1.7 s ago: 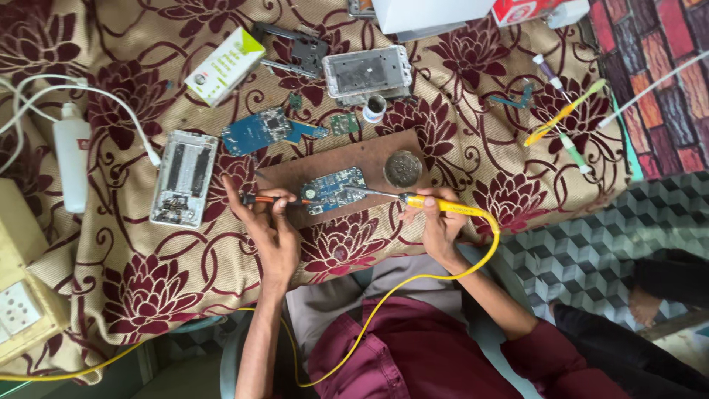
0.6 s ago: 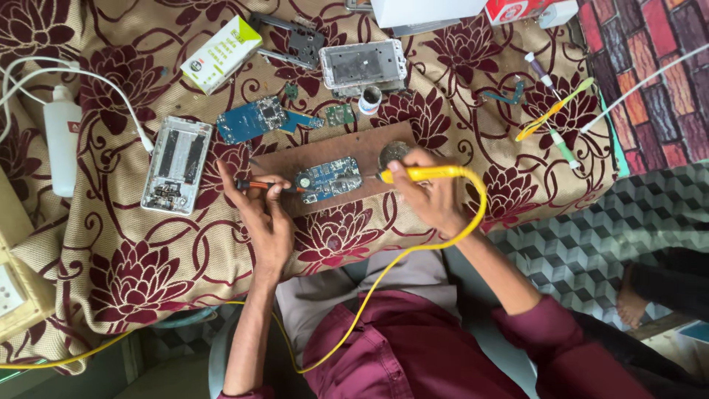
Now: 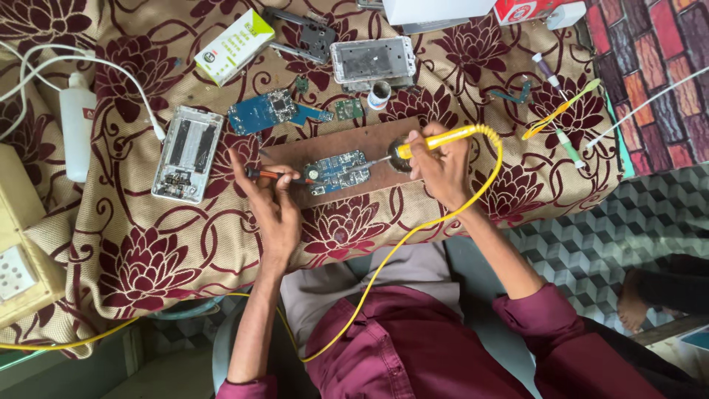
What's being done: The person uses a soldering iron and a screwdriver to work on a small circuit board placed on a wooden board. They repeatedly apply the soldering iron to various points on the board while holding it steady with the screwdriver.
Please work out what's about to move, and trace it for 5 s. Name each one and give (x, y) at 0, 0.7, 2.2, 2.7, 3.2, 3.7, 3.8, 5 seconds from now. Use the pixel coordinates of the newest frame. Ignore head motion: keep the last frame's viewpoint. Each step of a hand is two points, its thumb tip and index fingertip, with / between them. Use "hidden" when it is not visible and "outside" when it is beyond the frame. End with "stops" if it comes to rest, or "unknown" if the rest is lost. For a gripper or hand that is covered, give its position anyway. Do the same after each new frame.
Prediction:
yellow soldering iron: (419, 146) (418, 159) (402, 109) (408, 124) (417, 155) (442, 178) (446, 182) (415, 174)
right hand: (413, 136)/(413, 150) (419, 148)/(414, 158) (386, 112)/(394, 128) (392, 116)/(393, 134) (417, 142)/(418, 168) (457, 165)/(447, 187) (459, 167)/(446, 189) (424, 159)/(420, 182)

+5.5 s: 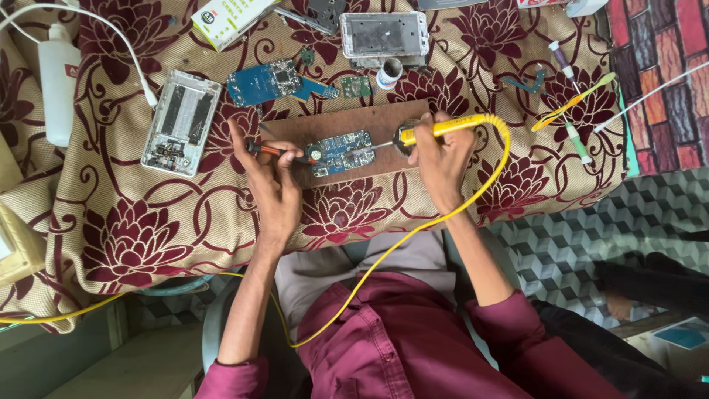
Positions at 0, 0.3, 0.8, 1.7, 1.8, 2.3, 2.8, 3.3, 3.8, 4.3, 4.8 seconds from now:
yellow soldering iron: (419, 134) (414, 114) (416, 131) (426, 165) (426, 166) (415, 178) (412, 184) (402, 180) (383, 164) (404, 160) (392, 186)
right hand: (422, 121)/(417, 142) (411, 108)/(408, 121) (414, 118)/(414, 141) (438, 150)/(428, 165) (438, 155)/(428, 169) (426, 165)/(418, 177) (422, 172)/(415, 182) (410, 166)/(414, 183) (377, 148)/(395, 172) (380, 140)/(392, 163) (369, 171)/(386, 179)

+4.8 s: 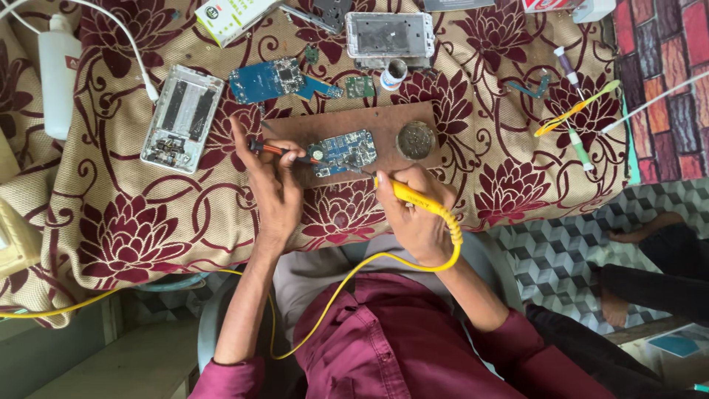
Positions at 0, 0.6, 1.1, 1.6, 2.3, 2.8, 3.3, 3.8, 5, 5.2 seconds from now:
yellow soldering iron: (399, 191) (397, 203) (402, 195) (421, 184) (414, 169) (413, 174) (409, 169) (403, 171) (396, 172) (395, 173)
right hand: (377, 175)/(393, 184) (384, 182)/(400, 205) (397, 176)/(409, 204) (432, 170)/(426, 187) (424, 167)/(412, 168) (421, 171)/(414, 174) (409, 173)/(411, 158) (402, 178)/(405, 164) (397, 174)/(398, 163) (396, 176)/(396, 165)

